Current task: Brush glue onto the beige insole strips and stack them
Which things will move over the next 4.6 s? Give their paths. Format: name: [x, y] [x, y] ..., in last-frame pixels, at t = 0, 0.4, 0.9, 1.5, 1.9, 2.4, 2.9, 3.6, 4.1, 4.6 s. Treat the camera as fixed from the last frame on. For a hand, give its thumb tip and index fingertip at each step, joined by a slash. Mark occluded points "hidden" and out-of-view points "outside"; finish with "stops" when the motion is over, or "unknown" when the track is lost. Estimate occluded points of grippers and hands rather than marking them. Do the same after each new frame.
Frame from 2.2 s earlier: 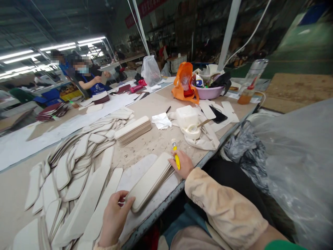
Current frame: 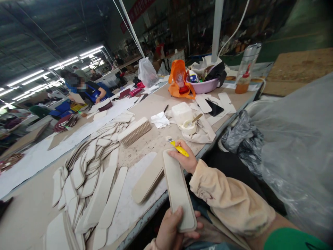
yellow-handled glue brush: [179, 148] [179, 147] [178, 148] [179, 149] [180, 150] [180, 151] [180, 151] [173, 155] [203, 120] [197, 117]
two-layer beige insole strip: [178, 190] [179, 186] [178, 188] [176, 188] [176, 190] [173, 193] [70, 232] [58, 235] stops
left hand: [182, 205]/[191, 208] [187, 212]/[192, 208] [186, 212]/[190, 208] [170, 207]/[190, 208] [182, 218]/[190, 214] [171, 210]/[180, 204] [66, 242]/[77, 228] [132, 210]/[121, 197] [144, 199]/[134, 185] [142, 198]/[134, 185]

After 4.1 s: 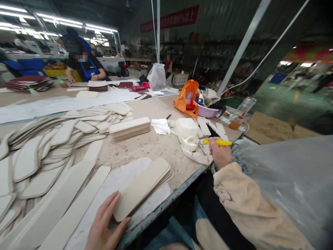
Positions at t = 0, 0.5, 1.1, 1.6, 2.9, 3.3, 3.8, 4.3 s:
yellow-handled glue brush: [215, 142] [208, 138] [209, 140] hidden [170, 165] [170, 169] [148, 192] [177, 164]
left hand: [126, 217]/[120, 195] [125, 216]/[119, 194] [125, 215]/[118, 193] [126, 217]/[113, 193] [125, 215]/[108, 193] [125, 216]/[109, 193] [126, 216]/[110, 193] [126, 215]/[112, 193]
right hand: [211, 138]/[209, 141] [203, 134]/[202, 141] [204, 136]/[203, 139] unknown

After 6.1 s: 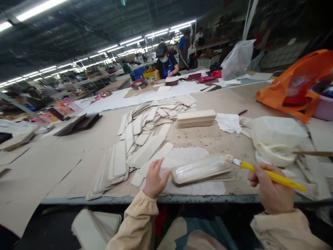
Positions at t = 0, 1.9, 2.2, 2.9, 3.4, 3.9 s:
yellow-handled glue brush: [264, 173] [259, 175] [260, 174] [228, 151] [225, 154] [200, 172]
off-white insole strip: [158, 156] [235, 220] [223, 197] [198, 167] stops
left hand: [168, 173]/[163, 159] [201, 233]/[215, 236] [195, 204]/[205, 197] [177, 170]/[174, 163] [177, 170]/[175, 167] [179, 170]/[175, 167]
right hand: [256, 165]/[255, 169] [244, 175]/[251, 173] [243, 175]/[253, 174] [217, 153]/[223, 151] [217, 156]/[220, 153] [195, 178]/[197, 174]

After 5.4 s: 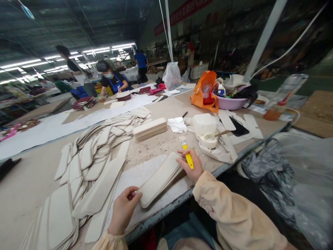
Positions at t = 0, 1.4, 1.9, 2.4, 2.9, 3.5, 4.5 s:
yellow-handled glue brush: [187, 155] [186, 137] [187, 140] [186, 142] stops
off-white insole strip: [160, 178] [173, 186] [182, 181] [183, 185] stops
beige insole base strip: [161, 181] [177, 187] [186, 182] [187, 186] stops
left hand: [142, 192]/[138, 190] [172, 201]/[181, 198] [189, 203]/[188, 200] [195, 211]/[191, 202] [196, 214]/[191, 206] [197, 214]/[191, 204] [191, 211]/[193, 208]
right hand: [178, 160]/[184, 155] [177, 143]/[183, 138] [178, 146]/[183, 142] [179, 149]/[182, 143] [180, 149]/[184, 144] [181, 149]/[184, 145] [178, 150]/[184, 146]

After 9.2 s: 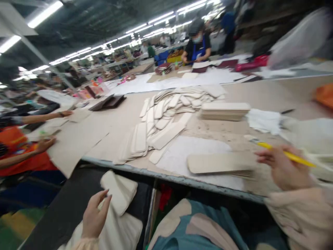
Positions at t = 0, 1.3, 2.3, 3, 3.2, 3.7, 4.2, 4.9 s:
yellow-handled glue brush: hidden [220, 159] [270, 159] [218, 160] [236, 161] [277, 164] [229, 176] [214, 169]
left hand: [112, 196]/[110, 192] [196, 169]/[191, 145] [196, 167]/[193, 145] stops

